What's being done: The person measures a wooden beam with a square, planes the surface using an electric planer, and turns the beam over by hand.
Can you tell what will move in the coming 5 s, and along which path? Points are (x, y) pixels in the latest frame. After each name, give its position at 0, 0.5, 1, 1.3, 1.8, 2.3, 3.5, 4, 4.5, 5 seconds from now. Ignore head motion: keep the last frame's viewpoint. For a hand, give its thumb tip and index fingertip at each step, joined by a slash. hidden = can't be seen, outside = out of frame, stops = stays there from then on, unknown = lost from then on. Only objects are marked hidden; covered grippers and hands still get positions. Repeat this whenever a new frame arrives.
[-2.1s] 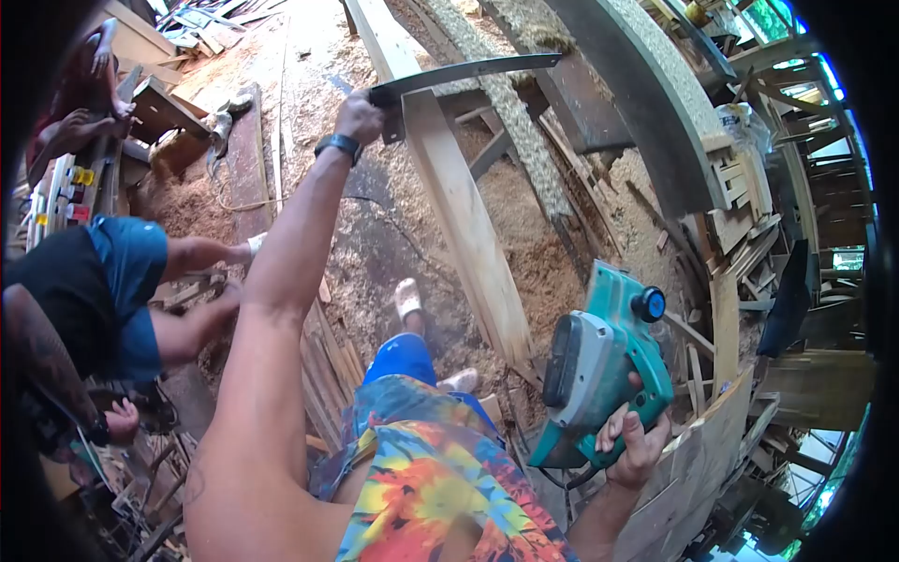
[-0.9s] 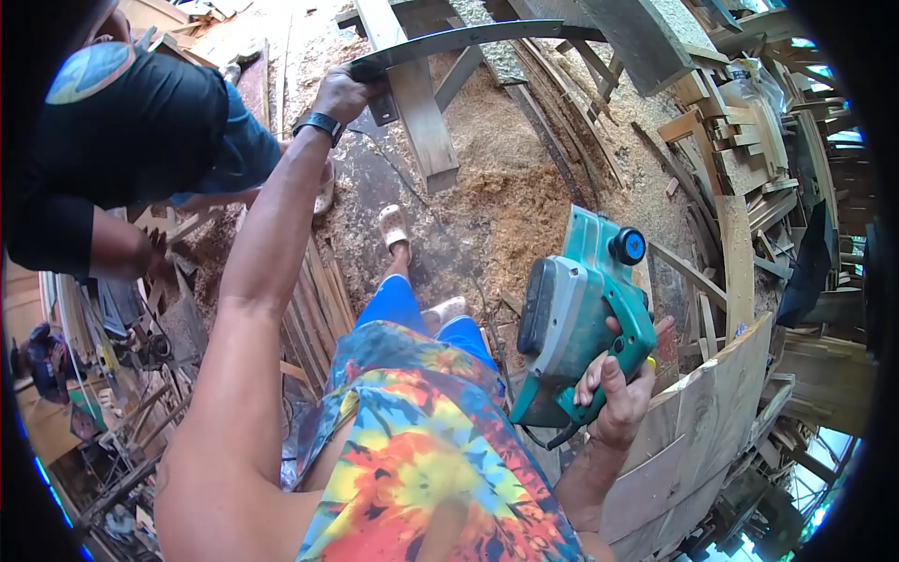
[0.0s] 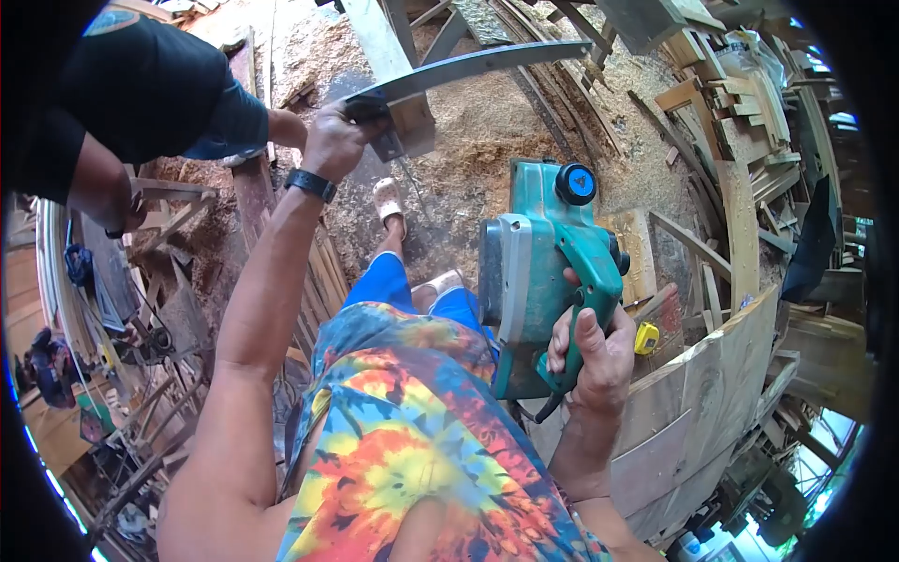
teal electric planer: (551, 274) (474, 174) (408, 89) (371, 21) outside (429, 123) outside (525, 131) (588, 305) (602, 318)
metal try square with black handle: (419, 80) (278, 153) (313, 206) (314, 195) (307, 189) (328, 209) (291, 154) (334, 24) (390, 12) (395, 24)
left hand: (382, 124)/(385, 106) (293, 200)/(294, 198) (317, 234)/(318, 238) (315, 222)/(315, 227) (307, 219)/(307, 222) (332, 238)/(331, 241) (292, 195)/(292, 195) (308, 77)/(302, 66) (352, 50)/(359, 35) (355, 65)/(360, 50)
right hand: (588, 310)/(568, 276) (581, 166)/(522, 199) (483, 54)/(458, 122) outside/(414, 31) outside (511, 116)/(482, 180) outside (549, 155)/(565, 117) (607, 335)/(619, 301) (617, 349)/(630, 316)

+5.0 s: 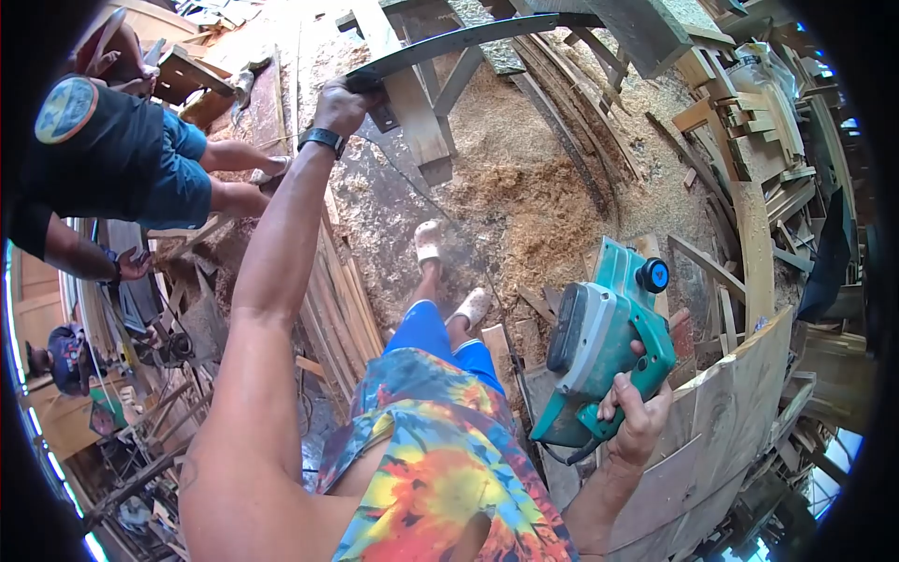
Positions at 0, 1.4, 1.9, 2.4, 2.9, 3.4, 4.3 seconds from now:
teal electric planer: (608, 344) (431, 160) (384, 85) (338, 15) (549, 104) (666, 423) (606, 452)
metal try square with black handle: (414, 55) (320, 194) (332, 206) (311, 175) outside (745, 267) (690, 404)
left hand: (377, 95)/(382, 80) (342, 248)/(339, 247) (340, 254)/(337, 256) (318, 221)/(316, 222) (270, 72)/(280, 62) (679, 204)/(684, 200) (582, 318)/(573, 314)
right hand: (621, 375)/(636, 343) (467, 173)/(474, 204) (384, 92)/(419, 125) outside/(360, 12) (523, 110)/(544, 108) (651, 440)/(653, 416) (608, 472)/(618, 454)

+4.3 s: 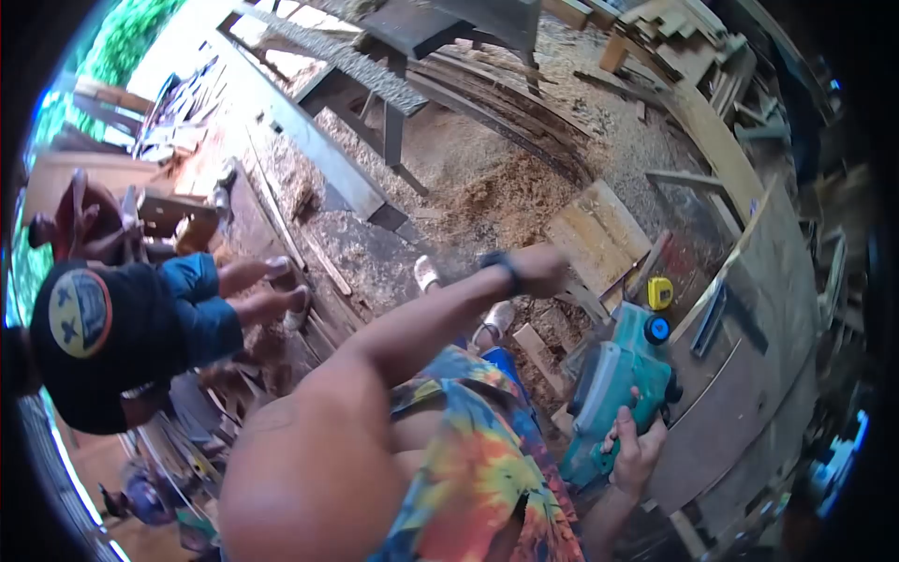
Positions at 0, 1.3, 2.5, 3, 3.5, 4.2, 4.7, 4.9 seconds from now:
teal electric planer: (618, 391) (350, 207) (295, 154) (274, 136) (266, 121) (255, 109) (250, 100) (246, 97)
left hand: (554, 282)/(547, 282) (421, 314)/(421, 316) (371, 240)/(368, 233) (365, 217)/(341, 188) (343, 179)/(324, 162) (314, 142)/(309, 139) (301, 125)/(311, 136) (299, 122)/(308, 131)
right hand: (625, 408)/(634, 389) (366, 251)/(377, 229) (305, 164)/(315, 158) (285, 139)/(292, 135) (268, 121)/(276, 118) (256, 107)/(264, 103) (249, 97)/(256, 94) (248, 93)/(253, 91)

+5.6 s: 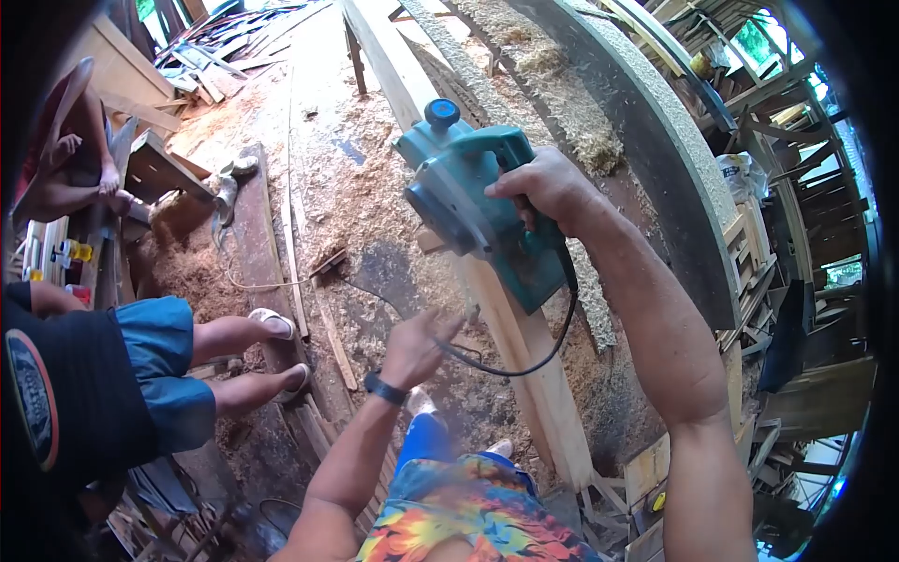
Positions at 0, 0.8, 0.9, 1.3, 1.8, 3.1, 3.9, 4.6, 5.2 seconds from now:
teal electric planer: (478, 200) (437, 136) (435, 127) (423, 88) (412, 63) (372, 11) outside outside outside
left hand: (456, 319)/(434, 313) (344, 235)/(333, 230) (345, 219)/(334, 215) (343, 156)/(334, 152) (359, 136)/(346, 169) (434, 114)/(428, 115) (438, 125)/(416, 136) (436, 118)/(401, 116) (438, 129)/(401, 118)
right hand: (493, 187)/(501, 192) (453, 119)/(467, 122) (450, 112)/(463, 114) (431, 80)/(440, 82) (415, 57)/(423, 59) (381, 3)/(387, 5) outside outside outside

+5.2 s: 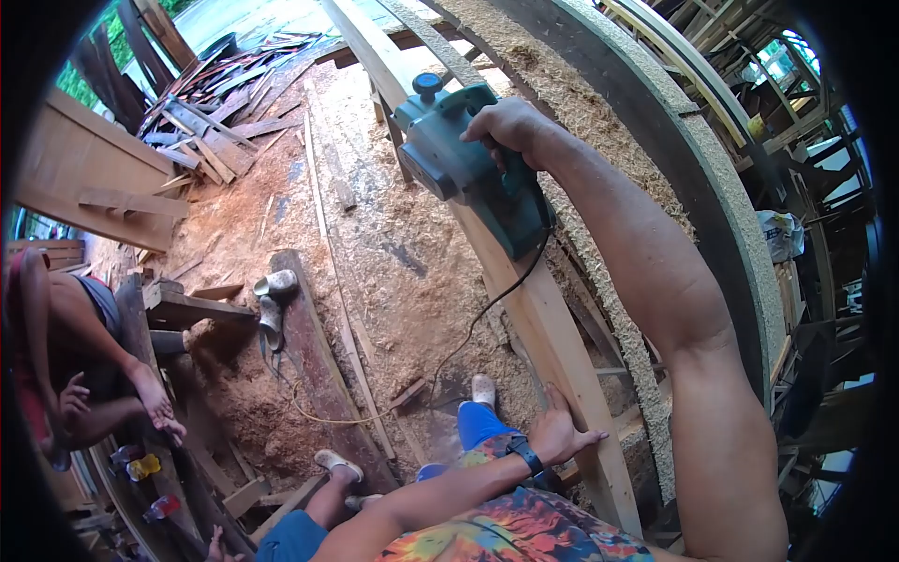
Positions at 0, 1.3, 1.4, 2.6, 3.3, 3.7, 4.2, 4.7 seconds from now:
teal electric planer: (466, 159) (415, 68) (412, 64) (356, 13) (339, 0) outside outside outside
left hand: (598, 431)/(546, 384) (474, 183)/(455, 174) (467, 177)/(454, 169) (401, 67)/(400, 79) (404, 67)/(392, 87) (407, 71)/(391, 88) (407, 74)/(390, 89) (374, 32)/(364, 50)
right hand: (464, 133)/(482, 138) (401, 51)/(410, 57) (398, 48)/(407, 53) (353, 3)/(359, 3) outside outside outside outside

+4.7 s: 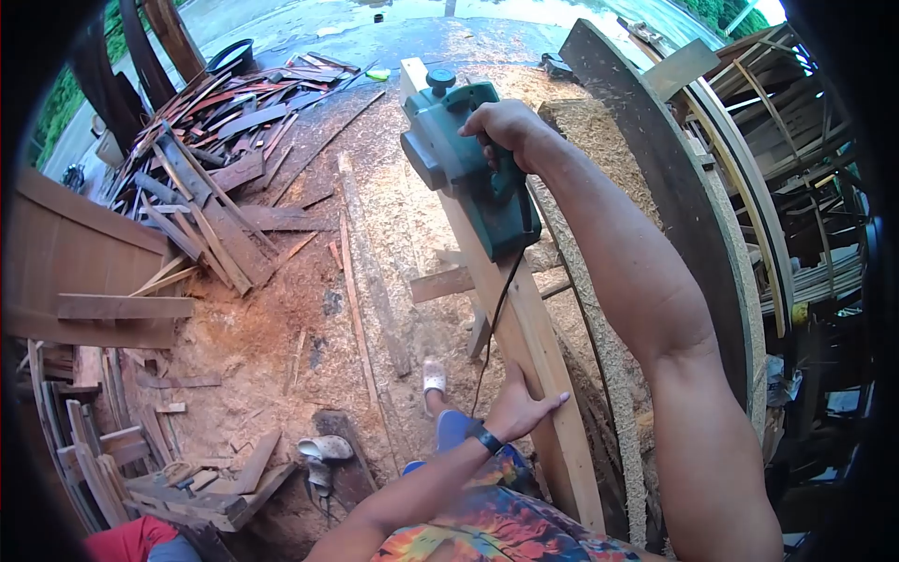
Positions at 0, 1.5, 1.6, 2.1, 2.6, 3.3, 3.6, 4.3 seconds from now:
teal electric planer: (466, 159) (542, 210) (563, 275) (552, 530) outside outside outside outside
left hand: (565, 395)/(523, 363) (386, 347)/(381, 339) (369, 343)/(369, 333) (524, 399)/(536, 380) outside outside outside outside
right hand: (464, 126)/(475, 131) (574, 238)/(583, 214) (592, 305)/(604, 280) outside/(576, 550) outside outside outside outside

